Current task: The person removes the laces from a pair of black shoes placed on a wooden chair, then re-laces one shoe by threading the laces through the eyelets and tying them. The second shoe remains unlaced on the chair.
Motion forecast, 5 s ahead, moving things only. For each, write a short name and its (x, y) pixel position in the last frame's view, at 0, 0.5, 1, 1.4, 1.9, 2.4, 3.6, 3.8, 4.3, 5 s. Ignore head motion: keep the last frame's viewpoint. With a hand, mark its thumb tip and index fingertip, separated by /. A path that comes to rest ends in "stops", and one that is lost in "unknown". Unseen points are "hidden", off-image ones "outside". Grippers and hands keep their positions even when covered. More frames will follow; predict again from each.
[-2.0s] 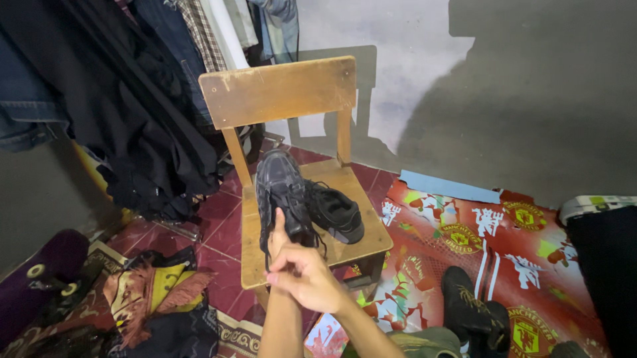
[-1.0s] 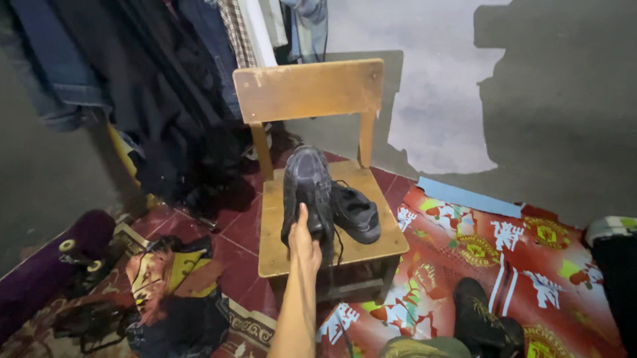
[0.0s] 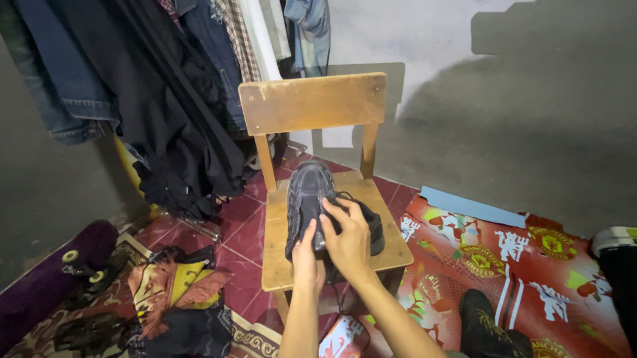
black shoe: (311, 205) (311, 207) (300, 209) (299, 211) (298, 211) (299, 210) (311, 211) (308, 211) (309, 212) (294, 213)
black shoelace: (336, 288) (333, 225) (334, 253) (353, 268) (381, 291) (363, 280) (338, 206) (342, 237) (320, 302) (325, 298)
left hand: (312, 224)/(317, 218) (309, 222)/(315, 216) (300, 219)/(305, 215) (297, 219)/(299, 213) (299, 219)/(302, 213) (300, 219)/(305, 215) (311, 222)/(321, 218) (299, 224)/(315, 216) (299, 223)/(312, 215) (291, 223)/(304, 218)
right hand: (323, 218)/(326, 199) (328, 221)/(334, 221) (335, 261)/(341, 264) (367, 301)/(374, 303) (417, 344)/(422, 343) (409, 356)/(411, 341) (342, 185)/(338, 195) (341, 231)/(339, 235) (301, 348)/(304, 341) (322, 290)/(324, 284)

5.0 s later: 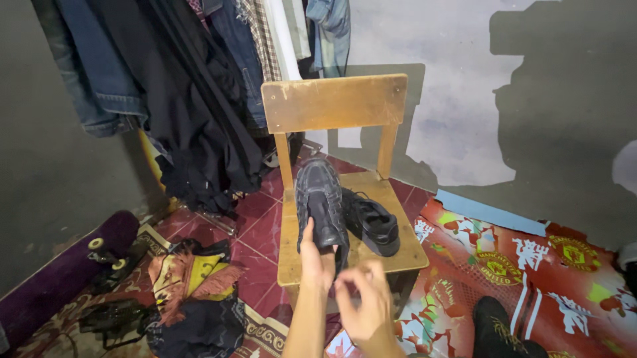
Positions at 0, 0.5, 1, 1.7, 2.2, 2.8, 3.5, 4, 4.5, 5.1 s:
black shoe: (320, 207) (329, 235) (314, 255) stops
black shoelace: (343, 293) (352, 325) (356, 294) (362, 244) (368, 166) (338, 168) (359, 218) (322, 226) (334, 289) (438, 258)
left hand: (310, 219)/(322, 214) (314, 215)/(323, 215) (306, 210)/(319, 226) (358, 230)/(365, 226) (345, 149)/(356, 162) (327, 176)/(335, 152) (331, 336)/(346, 344) (332, 305)/(348, 299) (293, 240)/(303, 233) (332, 304)/(321, 317)
right hand: (341, 285)/(343, 279) (354, 269)/(363, 259) (367, 326)/(366, 324) (385, 275)/(374, 278) (371, 210)/(358, 203) (328, 185)/(328, 197) (381, 112)/(383, 116) (343, 151)/(339, 146) (381, 347)/(386, 337) (424, 265)/(418, 256)

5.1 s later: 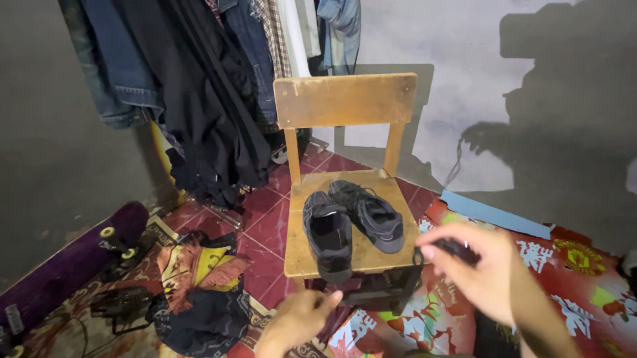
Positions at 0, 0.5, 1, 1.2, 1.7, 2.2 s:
black shoelace: (443, 249) (383, 203) (406, 180) (404, 182) (423, 173) (423, 177)
left hand: (338, 295)/(327, 308) (376, 234)/(382, 252) (358, 245)/(367, 254) (358, 248)/(368, 259) (363, 255)/(372, 270) (360, 259)/(367, 274)
right hand: (429, 255)/(423, 247) (403, 171)/(397, 165) (448, 115)/(437, 102) (447, 107)/(438, 96) (478, 66)/(475, 68) (467, 70)/(471, 64)

